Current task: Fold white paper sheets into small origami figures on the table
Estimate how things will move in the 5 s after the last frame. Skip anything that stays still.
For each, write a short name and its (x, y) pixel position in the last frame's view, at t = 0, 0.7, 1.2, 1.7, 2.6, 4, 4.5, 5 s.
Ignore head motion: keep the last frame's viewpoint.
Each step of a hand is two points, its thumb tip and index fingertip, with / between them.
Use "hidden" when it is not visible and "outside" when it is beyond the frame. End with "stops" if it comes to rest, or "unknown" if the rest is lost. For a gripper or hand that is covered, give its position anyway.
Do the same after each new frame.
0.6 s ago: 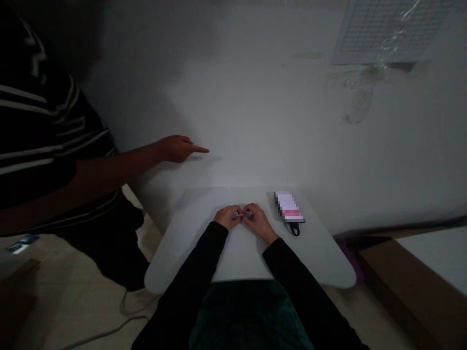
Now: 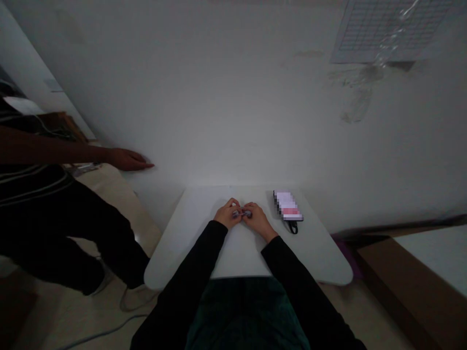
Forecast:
left hand: (241, 216)/(242, 215) (232, 210)/(235, 213) (234, 219)/(228, 216) (237, 219)/(230, 213) (237, 216)/(233, 211) (237, 215)/(233, 210) (236, 215)/(231, 211) (235, 212)/(234, 209)
right hand: (244, 216)/(239, 212) (239, 215)/(236, 215) (239, 213)/(241, 213) (239, 213)/(240, 210) (241, 213)/(241, 212) (242, 213)/(242, 205) (242, 214)/(243, 202) (244, 211)/(243, 208)

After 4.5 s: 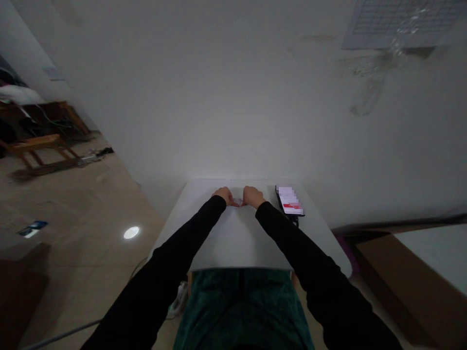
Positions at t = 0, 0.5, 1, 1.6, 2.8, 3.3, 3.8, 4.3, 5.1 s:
small folded white paper figure: (238, 201) (240, 202) (251, 188) (249, 187) (249, 187) hidden hidden hidden hidden
white paper sheet: (200, 207) (200, 207) (210, 205) (216, 206) (214, 185) (229, 182) (232, 189) (239, 191) (241, 188)
left hand: (238, 207)/(232, 204) (236, 205)/(236, 202) (214, 186)/(210, 183) (203, 197)/(191, 194) (204, 191)/(200, 192) (233, 203)/(232, 197) (221, 192)/(213, 179) (232, 194)/(234, 190) (240, 192)/(233, 182)
right hand: (243, 207)/(245, 195) (245, 204)/(244, 201) (255, 186)/(257, 185) (225, 211)/(230, 201) (246, 203)/(243, 196) (239, 196)/(239, 185) (257, 185)/(242, 187) (254, 185)/(248, 182) (243, 192)/(249, 183)

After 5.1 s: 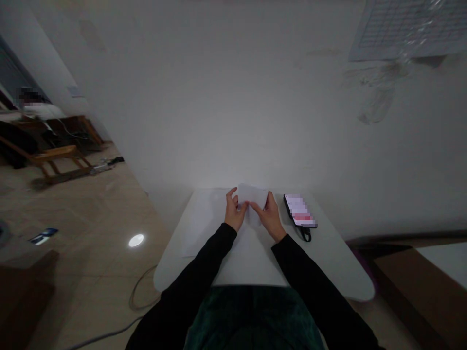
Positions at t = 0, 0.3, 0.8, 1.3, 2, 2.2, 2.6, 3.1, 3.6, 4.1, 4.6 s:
left hand: (249, 202)/(241, 191) (256, 199)/(255, 196) (254, 198)/(255, 199) (252, 199)/(254, 201) (246, 197)/(247, 199) (244, 197)/(244, 198) (246, 197)/(245, 197) (248, 199)/(247, 199) (246, 198)/(246, 199) (241, 196)/(240, 196) (235, 194)/(235, 195)
right hand: (252, 203)/(258, 193) (259, 202)/(259, 200) (257, 203)/(258, 201) (256, 204)/(256, 202) (252, 207)/(252, 206) (255, 206)/(254, 204) (259, 202)/(259, 202) (270, 196)/(272, 193) (265, 199)/(263, 200) (258, 204)/(257, 209) (252, 209)/(251, 215)

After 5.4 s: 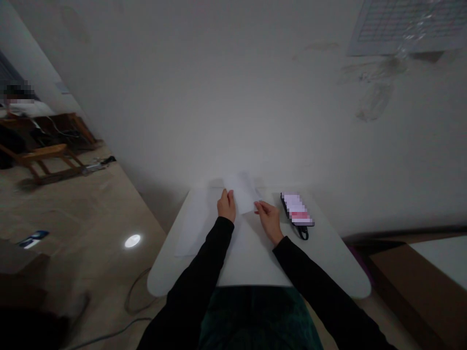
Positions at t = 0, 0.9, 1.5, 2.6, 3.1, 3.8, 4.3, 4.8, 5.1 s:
white paper sheet: (242, 194) (249, 201) (248, 199) (249, 223) (252, 197) (246, 204) (246, 210) (248, 204) (250, 211)
left hand: (231, 192)/(233, 194) (247, 204)/(253, 205) (236, 196)/(240, 194) (243, 197)/(244, 199) (245, 197)/(241, 201) (235, 195)/(238, 193) (240, 202)/(232, 183) (242, 212)/(242, 194) (250, 213)/(246, 201)
right hand: (256, 203)/(252, 205) (258, 206)/(251, 205) (263, 204)/(256, 201) (253, 208)/(253, 211) (267, 196)/(264, 195) (258, 208)/(254, 202) (256, 215)/(252, 207) (263, 201)/(260, 202) (262, 201)/(260, 205)

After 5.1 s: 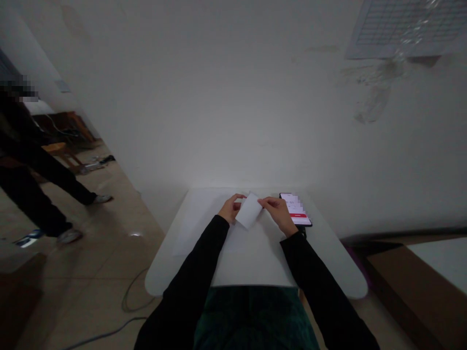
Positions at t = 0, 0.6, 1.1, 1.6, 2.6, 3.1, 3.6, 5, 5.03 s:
white paper sheet: (249, 211) (248, 215) (249, 216) (250, 217) (259, 216) (259, 216) (259, 216) (257, 218) (256, 218)
left hand: (249, 213)/(245, 201) (249, 207)/(245, 205) (249, 204)/(246, 204) (251, 204)/(248, 203) stops

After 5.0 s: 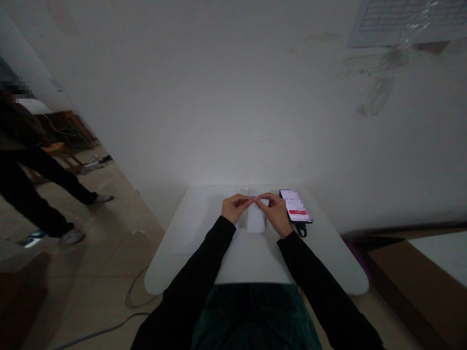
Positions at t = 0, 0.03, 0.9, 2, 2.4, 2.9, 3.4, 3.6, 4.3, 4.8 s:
white paper sheet: (256, 216) (255, 216) (249, 210) (241, 207) (241, 205) (250, 204) (252, 204) (251, 206) (245, 210) (245, 213)
left hand: (253, 202)/(252, 200) (253, 202)/(251, 200) (246, 199)/(244, 197) (242, 192)/(243, 193) (244, 189)/(245, 190) (244, 214)/(259, 209) (244, 219)/(259, 215) (245, 217)/(258, 212) (242, 192)/(242, 192) (244, 192)/(243, 191)
right hand: (256, 200)/(257, 196) (256, 200)/(258, 194) (259, 198)/(257, 198) (254, 203)/(258, 199) (261, 206)/(264, 201) (278, 201)/(270, 200) (272, 199)/(271, 201) (269, 197)/(268, 202) (264, 204)/(265, 205) (265, 199)/(268, 204)

